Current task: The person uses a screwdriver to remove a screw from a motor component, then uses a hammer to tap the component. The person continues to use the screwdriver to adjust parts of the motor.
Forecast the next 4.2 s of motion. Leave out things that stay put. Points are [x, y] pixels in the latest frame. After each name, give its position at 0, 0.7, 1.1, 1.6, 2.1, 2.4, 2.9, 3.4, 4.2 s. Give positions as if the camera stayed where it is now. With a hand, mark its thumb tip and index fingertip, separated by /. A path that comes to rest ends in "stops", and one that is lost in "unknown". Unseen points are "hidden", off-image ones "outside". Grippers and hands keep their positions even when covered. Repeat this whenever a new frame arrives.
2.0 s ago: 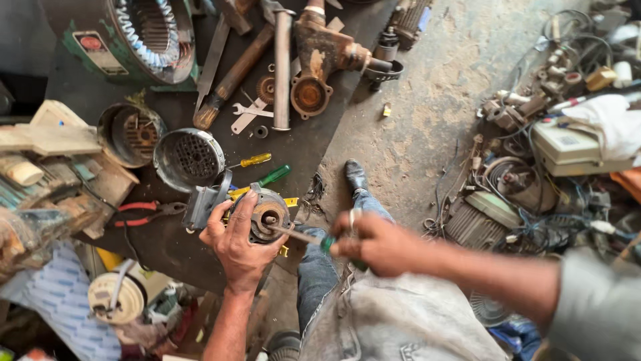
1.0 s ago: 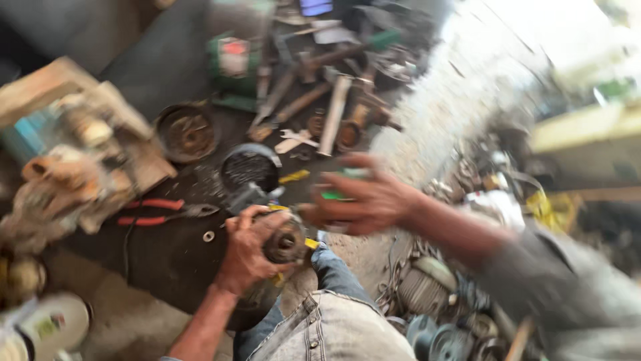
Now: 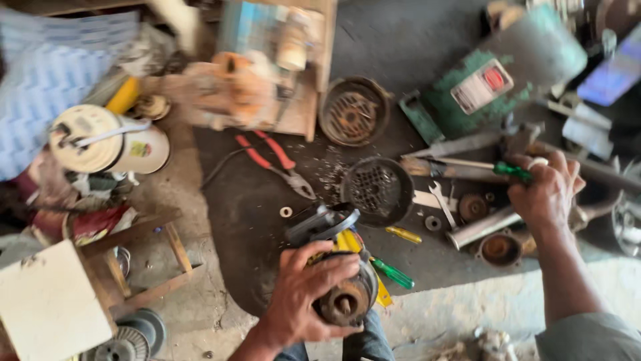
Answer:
small yellow pump motor: [340, 276] [328, 250] stops
small white seal ring: [286, 212] [286, 212] [291, 233] [299, 275] [322, 285] [314, 260] [346, 300] [437, 323] [310, 275]
left hand: [357, 332]/[352, 269] [277, 231]/[270, 206] [300, 213]/[300, 194] [305, 285]/[301, 258] [332, 291]/[328, 268] [309, 263]/[307, 238] [320, 311]/[341, 265] [405, 328]/[425, 284] [314, 278]/[312, 255]
right hand: [513, 181]/[511, 160] outside/[461, 344] [406, 335]/[419, 312] [418, 277]/[418, 258] [435, 265]/[438, 252] [440, 268]/[450, 249] [373, 326]/[372, 283] [421, 336]/[442, 304] [429, 354]/[431, 327]

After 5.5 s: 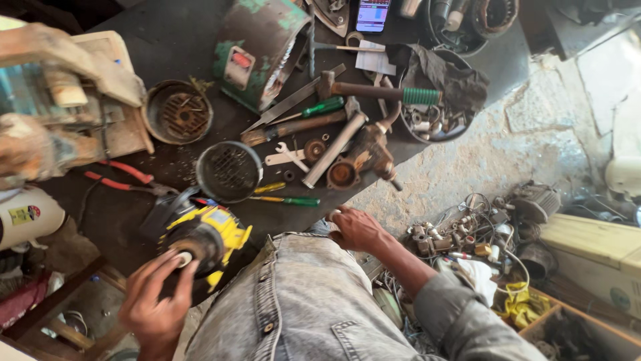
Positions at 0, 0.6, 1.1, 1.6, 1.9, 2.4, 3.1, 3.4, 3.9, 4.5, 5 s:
green-handled screwdriver with yellow-sleeved shaft: [288, 201] [288, 201] [298, 200] [294, 195] [228, 250] [203, 253] [218, 287] [222, 291] [238, 286] [236, 285] [231, 284]
left hand: [191, 261]/[178, 258] [178, 281]/[163, 276] [200, 272]/[171, 256] [203, 273]/[175, 249] [208, 269]/[182, 243] [204, 271]/[178, 244] stops
right hand: [328, 234]/[328, 220] [308, 211]/[300, 200] [310, 207]/[313, 194] [286, 198]/[292, 181] [235, 252]/[238, 231] [207, 248]/[202, 235] [217, 273]/[212, 268] [220, 273]/[208, 275] [225, 272]/[222, 265] [244, 273]/[219, 274] [226, 271]/[217, 262]

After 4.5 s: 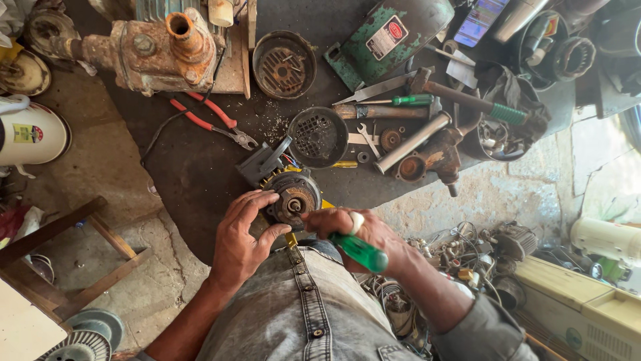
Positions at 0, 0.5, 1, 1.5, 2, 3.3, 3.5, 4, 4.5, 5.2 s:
green-handled screwdriver with yellow-sleeved shaft: [349, 245] [371, 238] [358, 231] [343, 234] [360, 244] [330, 218] [353, 211] [360, 245] [351, 251] [357, 191]
right hand: [335, 238]/[323, 233] [336, 229]/[341, 218] [322, 224]/[338, 215] [318, 228]/[323, 220] [327, 228]/[340, 223] [317, 220]/[307, 208] [320, 211]/[319, 200] [311, 227]/[321, 224] [309, 227]/[314, 223] [313, 201]/[321, 194]

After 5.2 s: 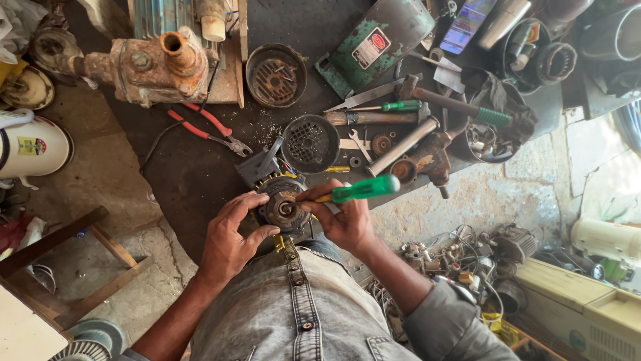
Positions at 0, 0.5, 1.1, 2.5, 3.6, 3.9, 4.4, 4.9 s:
green-handled screwdriver with yellow-sleeved shaft: [346, 195] [313, 201] [349, 222] [345, 236] [318, 240] [331, 233] [319, 256] [310, 255]
left hand: [278, 230]/[264, 198] [279, 229]/[266, 199] [279, 231]/[264, 194] [288, 231]/[272, 190] [302, 225]/[276, 196] [303, 224]/[274, 196] [297, 223]/[272, 196] [299, 231]/[272, 204]
right hand: [304, 206]/[311, 198] [283, 214]/[288, 207] [326, 225]/[333, 203] [336, 245]/[353, 235] [308, 241]/[327, 244] [326, 240]/[356, 240] [331, 290]/[335, 282] [334, 299]/[322, 312]

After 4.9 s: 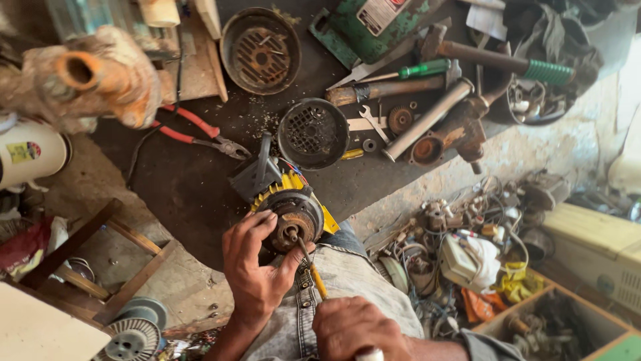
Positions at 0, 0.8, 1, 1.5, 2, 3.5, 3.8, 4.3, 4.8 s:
green-handled screwdriver with yellow-sleeved shaft: [324, 293] [320, 295] [334, 291] [327, 291] [328, 285] [347, 275] [344, 270] [343, 263] [355, 262]
right hand: [357, 360]/[343, 360] [344, 345]/[341, 351] outside [357, 353]/[353, 354] [360, 342]/[361, 343] [420, 291]/[415, 288] [407, 276]/[407, 276] [388, 259]/[400, 261] [387, 244]/[402, 251]

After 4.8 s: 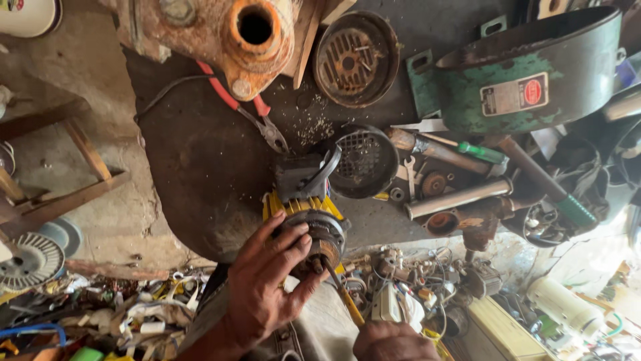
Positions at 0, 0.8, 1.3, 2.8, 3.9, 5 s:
small yellow pump motor: [309, 223] [312, 223] [309, 224] [310, 230] [313, 230] [318, 235]
green-handled screwdriver with yellow-sleeved shaft: [358, 316] [359, 316] [356, 312] [329, 332] [345, 338] [344, 357]
left hand: [322, 272]/[304, 239] [326, 263]/[310, 234] [330, 274]/[311, 239] [327, 287]/[301, 245] [333, 283]/[307, 234] [328, 280]/[322, 224]
right hand: [401, 316]/[408, 326] [417, 337]/[417, 336] [395, 307]/[411, 318] outside outside outside

